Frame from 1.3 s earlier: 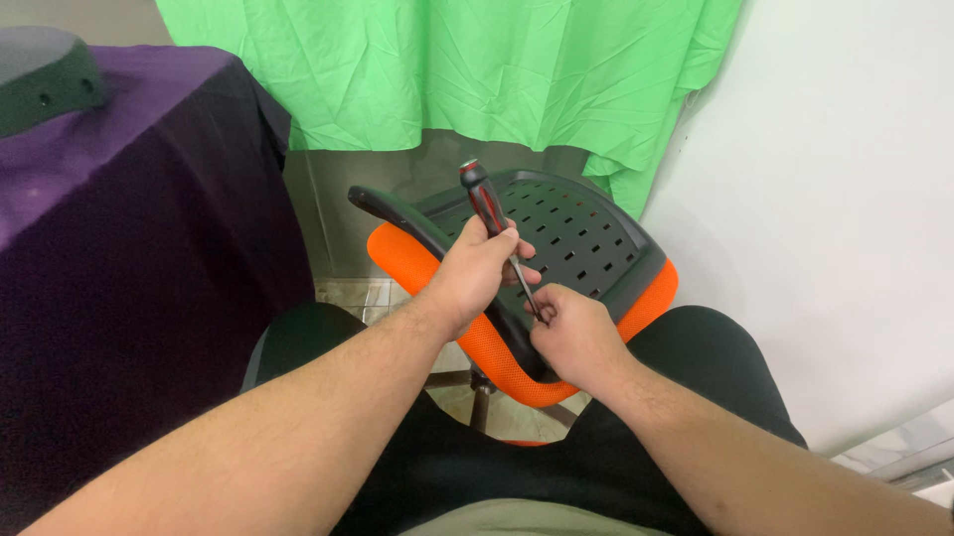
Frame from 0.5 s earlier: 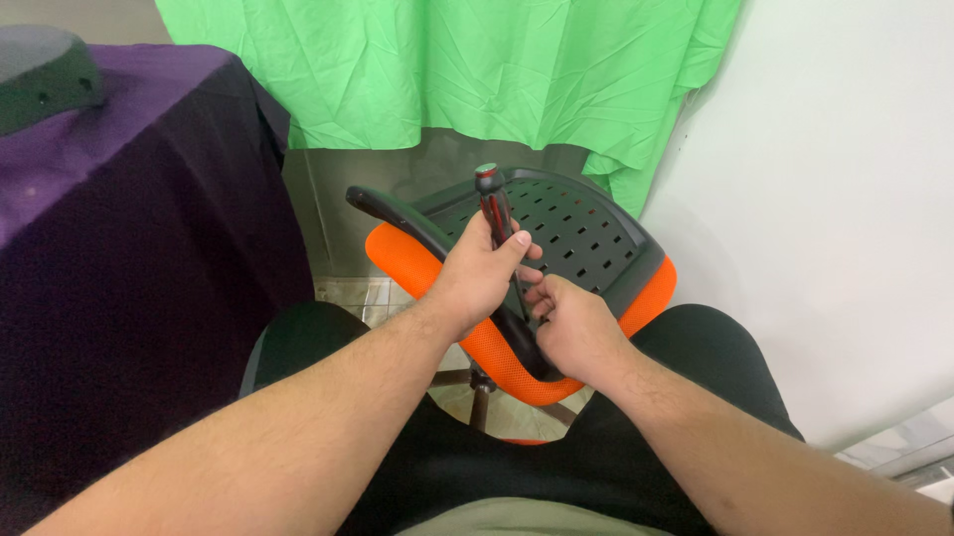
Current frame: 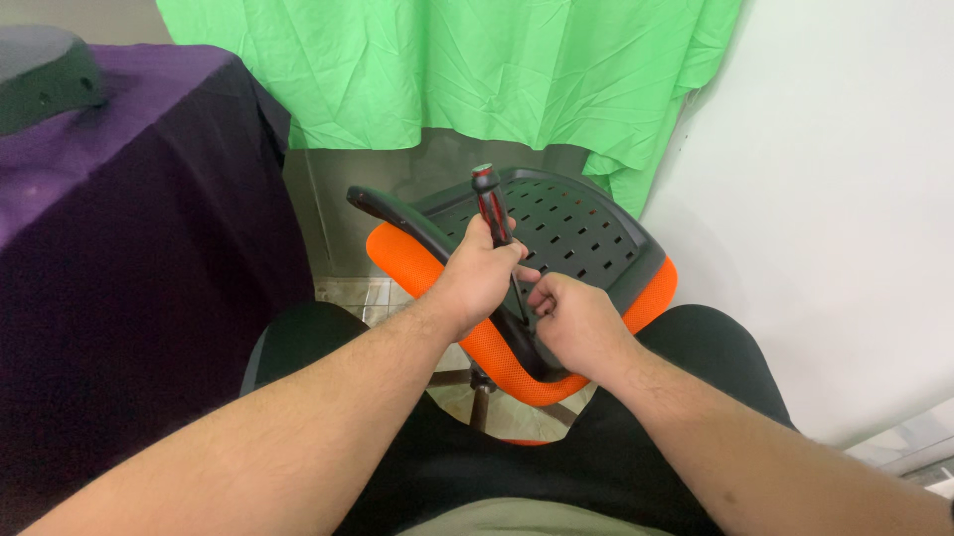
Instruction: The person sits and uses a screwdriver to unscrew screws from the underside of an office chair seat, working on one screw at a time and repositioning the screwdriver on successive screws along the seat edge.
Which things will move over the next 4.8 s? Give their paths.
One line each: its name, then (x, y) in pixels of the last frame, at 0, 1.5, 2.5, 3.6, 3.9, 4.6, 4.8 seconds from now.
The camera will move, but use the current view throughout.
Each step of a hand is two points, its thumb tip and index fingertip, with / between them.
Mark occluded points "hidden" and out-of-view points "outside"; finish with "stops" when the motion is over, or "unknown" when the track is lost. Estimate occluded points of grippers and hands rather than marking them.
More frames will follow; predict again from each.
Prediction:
red and black screwdriver: (499, 232) (527, 264) (532, 266) (393, 212) (408, 218) (494, 237) (492, 238)
black perforated plastic chair shell: (544, 253) (544, 253) (544, 253) (539, 255) (543, 254) (526, 231) (527, 231)
office chair with orange seat: (499, 350) (499, 350) (499, 350) (499, 350) (495, 339) (514, 325) (518, 326)
left hand: (517, 244)/(511, 223) (544, 262)/(539, 260) (547, 265)/(545, 263) (405, 203)/(399, 208) (424, 212)/(413, 216) (513, 243)/(485, 241) (510, 241)/(488, 241)
right hand: (544, 321)/(536, 305) (560, 343)/(551, 332) (573, 337)/(565, 322) (472, 255)/(459, 249) (473, 265)/(463, 260) (540, 271)/(538, 275) (527, 277)/(522, 273)

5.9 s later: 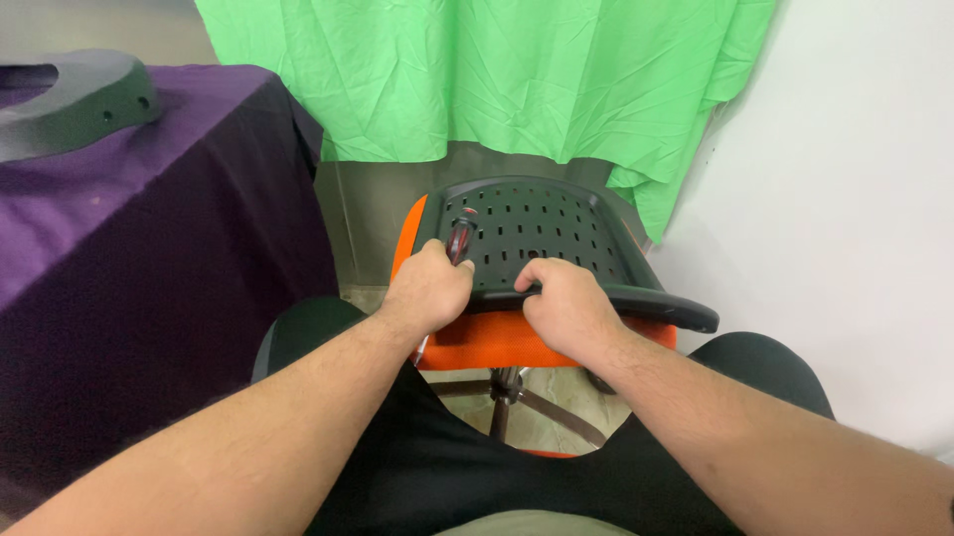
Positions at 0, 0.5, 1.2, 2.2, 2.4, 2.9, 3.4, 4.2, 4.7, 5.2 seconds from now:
red and black screwdriver: (453, 259) (486, 277) (511, 277) (550, 283) (553, 282) (552, 283) (560, 290) (556, 277) stops
black perforated plastic chair shell: (534, 250) (520, 253) (508, 248) (503, 254) stops
office chair with orange seat: (507, 337) (511, 358) (495, 375) (493, 391) stops
left hand: (469, 266)/(441, 264) (502, 281)/(495, 278) (518, 298)/(523, 285) (541, 316)/(548, 285) (540, 309)/(556, 288) (508, 300)/(506, 288) (512, 361)/(513, 358) (522, 367)/(522, 361) stops
right hand: (536, 302)/(526, 288) (551, 292)/(546, 283) (551, 299)/(543, 291) (546, 280)/(545, 296) (543, 280)/(546, 296) (554, 273)/(556, 282) (560, 281)/(561, 285) (555, 273)/(556, 267) (552, 266)/(559, 249) (552, 267)/(556, 247)

